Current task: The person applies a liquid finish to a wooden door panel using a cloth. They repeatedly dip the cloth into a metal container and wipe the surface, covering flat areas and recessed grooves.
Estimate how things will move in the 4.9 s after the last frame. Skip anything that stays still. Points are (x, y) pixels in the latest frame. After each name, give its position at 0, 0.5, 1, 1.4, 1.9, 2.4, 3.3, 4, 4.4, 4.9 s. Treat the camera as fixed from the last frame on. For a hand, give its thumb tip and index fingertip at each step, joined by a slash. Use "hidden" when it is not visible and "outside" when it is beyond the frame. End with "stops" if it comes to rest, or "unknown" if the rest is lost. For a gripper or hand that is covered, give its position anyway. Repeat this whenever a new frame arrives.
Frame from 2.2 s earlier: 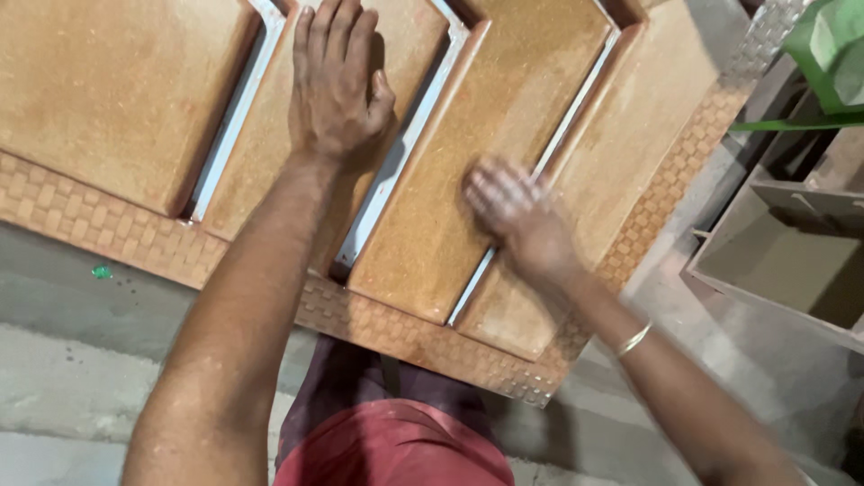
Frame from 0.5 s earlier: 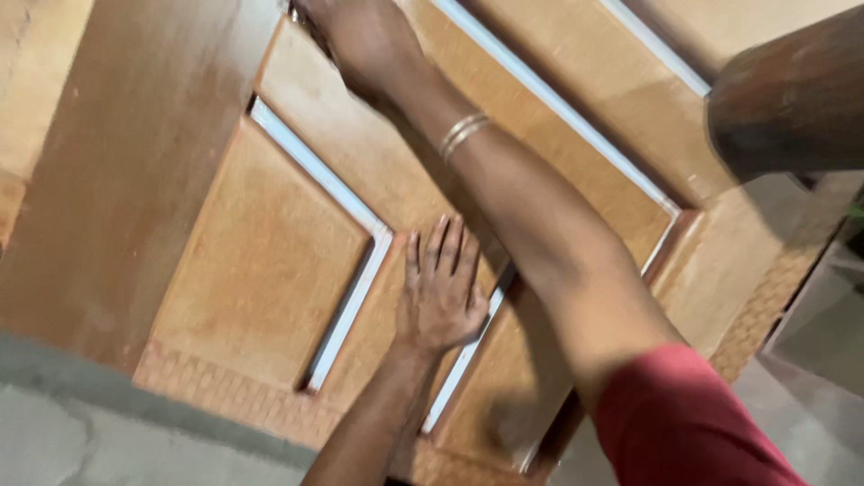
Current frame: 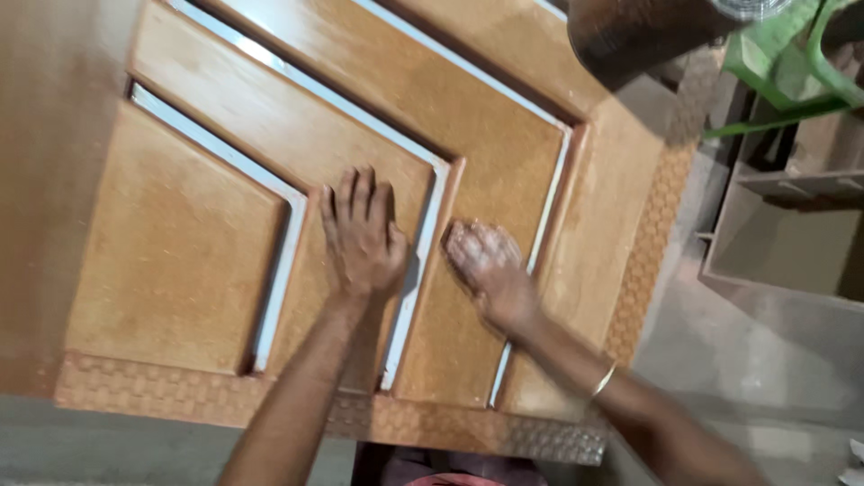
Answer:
brown patterned cloth: (466, 246) (516, 274) (482, 446) (275, 417) (487, 446) (94, 388) (644, 315) outside outside outside
left hand: (393, 229)/(380, 181) (395, 325)/(385, 295) (399, 483)/(379, 464) outside (377, 469)/(356, 450) outside outside outside outside outside
right hand: (470, 291)/(443, 246) (545, 305)/(497, 285) (503, 459)/(465, 439) (303, 438)/(268, 417) (491, 461)/(463, 434) (112, 399)/(94, 379) (655, 333)/(629, 316) outside outside outside

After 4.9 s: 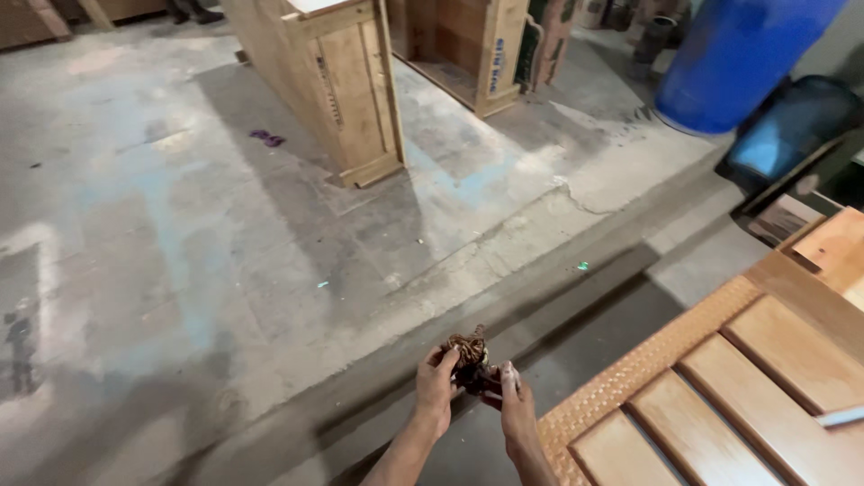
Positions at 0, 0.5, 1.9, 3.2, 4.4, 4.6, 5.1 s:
brown patterned cloth: (470, 360) (407, 380) outside outside outside outside outside
left hand: (454, 348)/(461, 347) (349, 366)/(367, 365) outside (416, 434)/(420, 446) outside outside outside
right hand: (498, 370)/(489, 375) (461, 376)/(448, 371) outside outside outside outside outside

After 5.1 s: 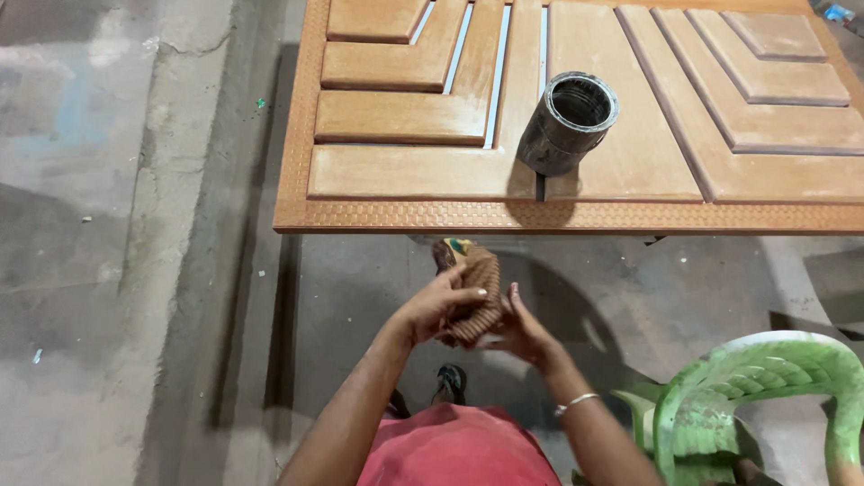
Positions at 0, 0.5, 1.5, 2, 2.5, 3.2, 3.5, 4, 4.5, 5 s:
brown patterned cloth: (470, 290) (386, 312) (461, 257) (526, 239) (531, 187) (576, 81) (583, 98) (613, 99) (718, 60) (705, 75)
dark metal can: (567, 123) (567, 123) (567, 123) (567, 123) (567, 123) (567, 123) (573, 129) (611, 108) (670, 101) (672, 102)
left hand: (480, 288)/(482, 262) (345, 296)/(364, 306) (440, 237)/(456, 244) (517, 211)/(508, 210) (522, 167)/(511, 166) (529, 111)/(516, 112) (551, 127)/(537, 107) (586, 101)/(577, 77) (644, 91)/(633, 71) (665, 72)/(632, 72)
right hand: (514, 287)/(488, 291) (404, 272)/(391, 279) (473, 234)/(469, 223) (552, 220)/(551, 209) (550, 171)/(535, 169) (590, 73)/(576, 74) (595, 96)/(588, 93) (617, 102)/(606, 96) (708, 52)/(709, 61) (710, 70)/(689, 76)

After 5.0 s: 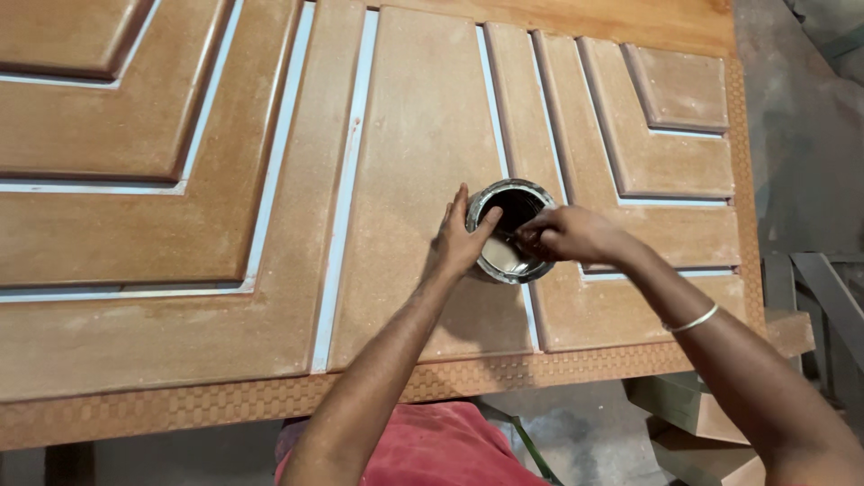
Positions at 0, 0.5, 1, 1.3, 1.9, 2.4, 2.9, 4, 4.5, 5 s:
brown patterned cloth: (535, 240) (554, 259) (540, 259) (572, 320) (356, 91) hidden hidden (333, 48) (299, 209) hidden
left hand: (492, 212)/(460, 185) (417, 212)/(415, 206) (385, 203)/(391, 202) (322, 167)/(330, 164) (271, 53)/(262, 27) (286, 42)/(258, 8) (289, 42)/(262, 8) (243, 25)/(237, 3) (259, 25)/(267, 12) (269, 24)/(274, 12)
right hand: (540, 240)/(518, 232) (543, 262)/(539, 255) (522, 279)/(523, 259) (573, 304)/(571, 294) (358, 84)/(362, 84) (334, 40)/(342, 36) (339, 81)/(342, 69) (332, 72)/(322, 62) (291, 225)/(274, 206) unknown

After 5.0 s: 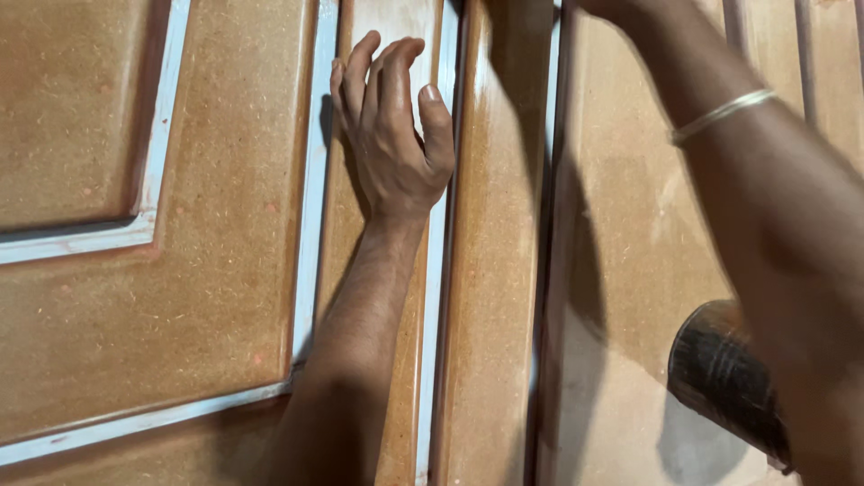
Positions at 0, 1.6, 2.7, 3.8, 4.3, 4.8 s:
brown patterned cloth: hidden (596, 301) (570, 437) outside outside outside

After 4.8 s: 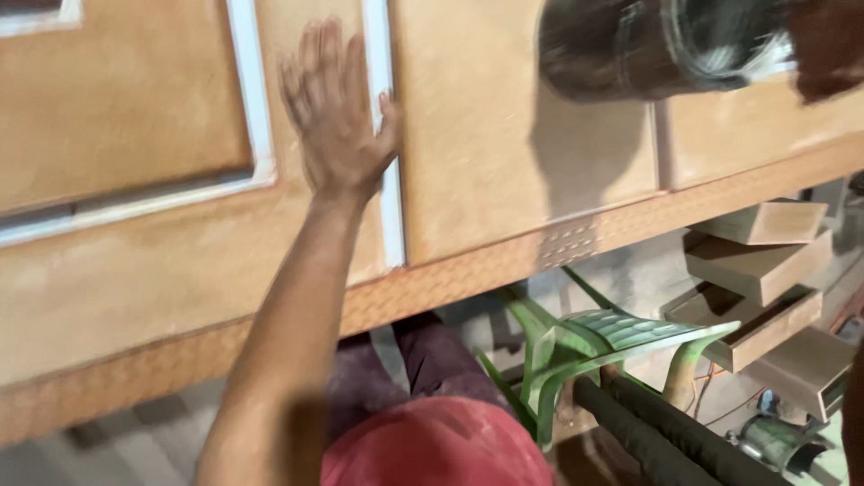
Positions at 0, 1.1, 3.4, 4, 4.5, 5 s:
brown patterned cloth: (826, 47) (733, 153) (378, 126) (403, 183) outside outside
left hand: (386, 97)/(353, 35) (377, 105)/(354, 40) outside outside outside outside
right hand: (805, 53)/(793, 20) (766, 149)/(741, 117) (349, 92)/(381, 74) (372, 179)/(404, 128) outside outside

